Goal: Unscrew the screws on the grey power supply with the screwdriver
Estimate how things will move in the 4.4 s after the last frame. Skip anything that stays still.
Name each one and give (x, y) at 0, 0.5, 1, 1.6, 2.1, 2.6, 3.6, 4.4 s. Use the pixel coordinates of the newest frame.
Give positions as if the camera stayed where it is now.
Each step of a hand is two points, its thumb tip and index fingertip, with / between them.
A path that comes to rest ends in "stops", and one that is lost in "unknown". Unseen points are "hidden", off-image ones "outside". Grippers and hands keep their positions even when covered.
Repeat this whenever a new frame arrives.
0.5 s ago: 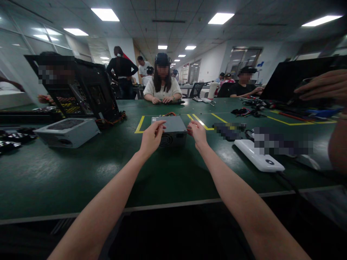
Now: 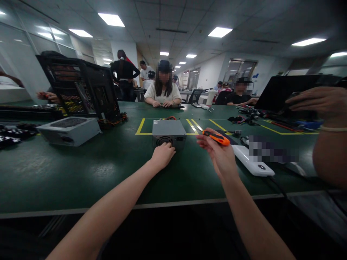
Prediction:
orange and black screwdriver: (216, 137) (211, 141) (205, 128) (206, 129) (205, 132) (201, 159) (193, 165) (190, 168)
left hand: (175, 152)/(174, 151) (176, 151)/(175, 151) (179, 147)/(178, 148) (179, 145)/(178, 146) (177, 145)/(175, 146) (174, 144)/(175, 141) (173, 143)/(174, 144) (173, 141)/(171, 144)
right hand: (208, 137)/(207, 130) (205, 139)/(204, 139) (196, 126)/(199, 127) (198, 127)/(200, 129) (193, 131)/(197, 131) (192, 154)/(194, 151) (185, 163)/(187, 159) (182, 166)/(184, 161)

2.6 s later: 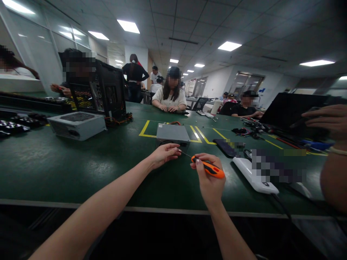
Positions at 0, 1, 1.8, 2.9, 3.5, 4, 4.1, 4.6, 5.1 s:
orange and black screwdriver: (206, 167) (197, 173) (194, 175) (187, 176) (188, 175) (187, 172) (186, 172) (187, 171) (187, 167)
right hand: (197, 161)/(199, 159) (188, 169)/(191, 165) (186, 172)/(188, 167) (183, 175)/(181, 169) (185, 176)/(181, 166) (182, 173)/(179, 163) (181, 172)/(179, 161) (182, 171)/(181, 160) (185, 168)/(183, 158)

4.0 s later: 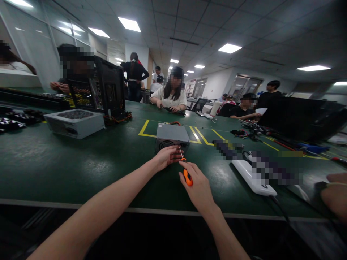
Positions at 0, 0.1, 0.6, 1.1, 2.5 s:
orange and black screwdriver: (187, 173) (186, 173) (187, 172) (187, 168) (189, 160)
left hand: (178, 149)/(181, 147) (178, 149)/(181, 147) (178, 149)/(181, 147) (178, 152)/(181, 148) (168, 146)/(176, 140)
right hand: (182, 174)/(179, 163) (181, 173)/(179, 162) (182, 172)/(181, 161) (185, 169)/(183, 159) (188, 163)/(187, 157)

